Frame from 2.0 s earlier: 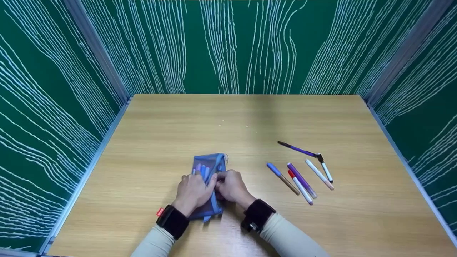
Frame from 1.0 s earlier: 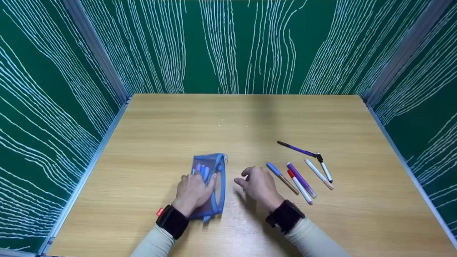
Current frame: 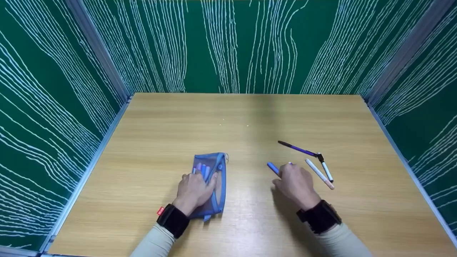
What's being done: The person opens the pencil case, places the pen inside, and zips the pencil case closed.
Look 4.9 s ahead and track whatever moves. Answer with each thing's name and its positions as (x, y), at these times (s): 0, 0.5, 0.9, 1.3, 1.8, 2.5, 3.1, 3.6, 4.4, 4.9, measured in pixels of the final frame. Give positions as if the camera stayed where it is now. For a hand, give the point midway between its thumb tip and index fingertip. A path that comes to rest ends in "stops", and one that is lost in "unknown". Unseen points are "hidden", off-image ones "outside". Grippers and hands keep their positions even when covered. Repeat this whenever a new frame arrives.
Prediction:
brown pen with blue cap: (278, 173) (281, 175) (281, 176) (275, 175) (255, 178) (235, 185) (220, 185) hidden hidden hidden
right hand: (287, 179) (294, 177) (297, 176) (285, 177) (263, 179) (242, 184) (228, 184) (225, 187) stops

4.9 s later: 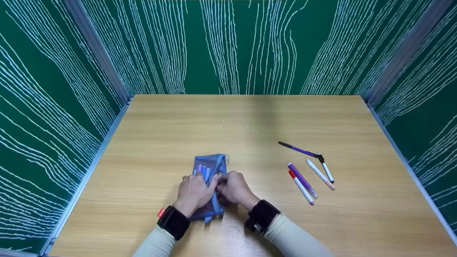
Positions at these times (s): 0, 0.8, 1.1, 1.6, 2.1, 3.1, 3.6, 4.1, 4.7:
white marker with red cap: (301, 188) (301, 188) (301, 188) hidden hidden (297, 182) (296, 183) (290, 183) (269, 183)
right hand: (225, 185) (251, 179) (261, 177) (280, 175) (301, 179) (314, 182) (312, 184) (304, 184) (277, 181)

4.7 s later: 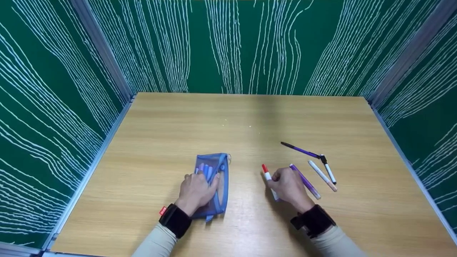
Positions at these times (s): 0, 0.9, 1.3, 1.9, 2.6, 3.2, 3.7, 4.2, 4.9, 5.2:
white marker with red cap: (271, 183) (232, 183) (220, 186) (212, 180) hidden hidden hidden hidden hidden hidden
right hand: (279, 182) (241, 181) (231, 182) (224, 181) (230, 181) (248, 176) (265, 175) (284, 174) (313, 172) (318, 176)

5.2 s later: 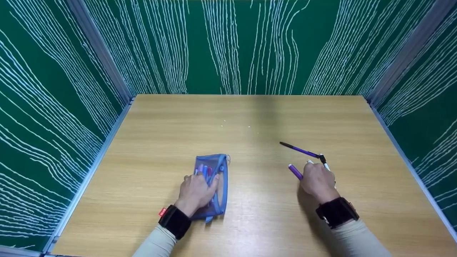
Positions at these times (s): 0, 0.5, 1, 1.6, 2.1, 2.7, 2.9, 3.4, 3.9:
thick purple marker: (301, 178) (299, 180) (282, 180) (265, 182) (248, 183) (231, 185) (226, 185) (220, 185) (214, 178)
right hand: (317, 175) (307, 172) (288, 178) (273, 182) (255, 182) (239, 184) (234, 184) (228, 187) (229, 187)

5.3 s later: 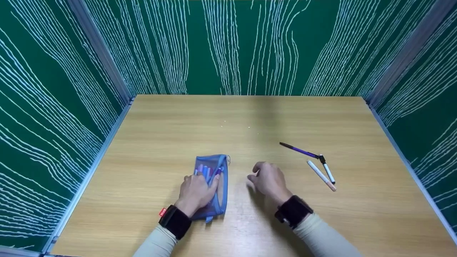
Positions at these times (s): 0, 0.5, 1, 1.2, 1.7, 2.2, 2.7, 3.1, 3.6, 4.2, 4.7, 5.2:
white marker with pink end: (321, 176) (321, 176) (320, 174) (319, 173) (318, 171) (318, 172) (316, 172) (305, 173) (291, 176) (272, 178) (252, 182) (233, 183)
right hand: (259, 174) (283, 169) (305, 166) (313, 169) (328, 170) (332, 170) (329, 170) (310, 171) (297, 173) (279, 174) (260, 178) (242, 179)

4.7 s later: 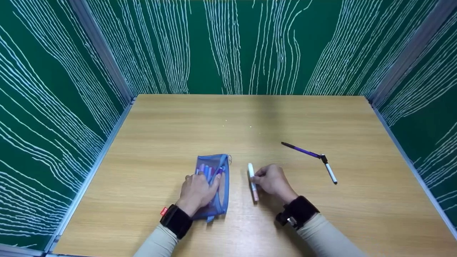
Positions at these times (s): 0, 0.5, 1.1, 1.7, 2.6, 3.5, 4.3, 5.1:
white marker with pink end: (253, 182) (234, 183) (220, 185) hidden hidden hidden hidden hidden
right hand: (261, 178) (243, 179) (230, 179) (229, 180) (245, 180) (277, 168) (308, 159) (336, 166)

